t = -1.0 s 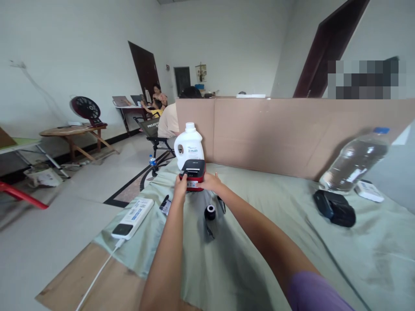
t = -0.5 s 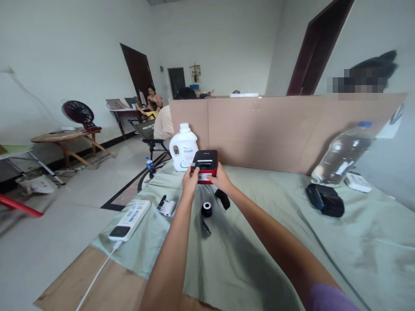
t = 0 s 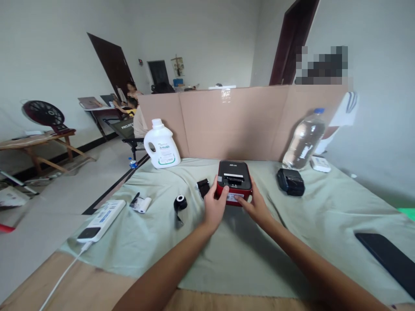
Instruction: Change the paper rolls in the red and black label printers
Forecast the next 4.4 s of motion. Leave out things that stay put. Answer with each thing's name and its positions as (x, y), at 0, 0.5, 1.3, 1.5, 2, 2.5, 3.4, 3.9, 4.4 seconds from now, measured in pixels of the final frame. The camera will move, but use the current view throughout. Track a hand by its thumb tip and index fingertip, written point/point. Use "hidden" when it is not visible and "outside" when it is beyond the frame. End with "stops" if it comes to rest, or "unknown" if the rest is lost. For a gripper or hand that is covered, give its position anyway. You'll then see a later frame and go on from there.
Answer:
red and black label printer: (234, 181) (240, 190) (239, 188) (239, 188) (239, 189) (240, 190) (236, 191) (232, 191) hidden
small black paper roll: hidden hidden hidden hidden hidden hidden (235, 184) (191, 168) (173, 183)
left hand: (226, 185)/(219, 174) (231, 198)/(222, 186) (230, 199)/(225, 190) (231, 199)/(226, 192) (232, 204)/(224, 192) (232, 204)/(224, 194) (232, 203)/(227, 192) (233, 204)/(227, 191) unknown
right hand: (235, 194)/(244, 172) (241, 207)/(254, 185) (241, 207)/(252, 184) (241, 207)/(252, 185) (241, 207)/(252, 185) (243, 203)/(253, 181) (239, 190)/(235, 187) (189, 169)/(189, 167) (179, 175)/(182, 171)

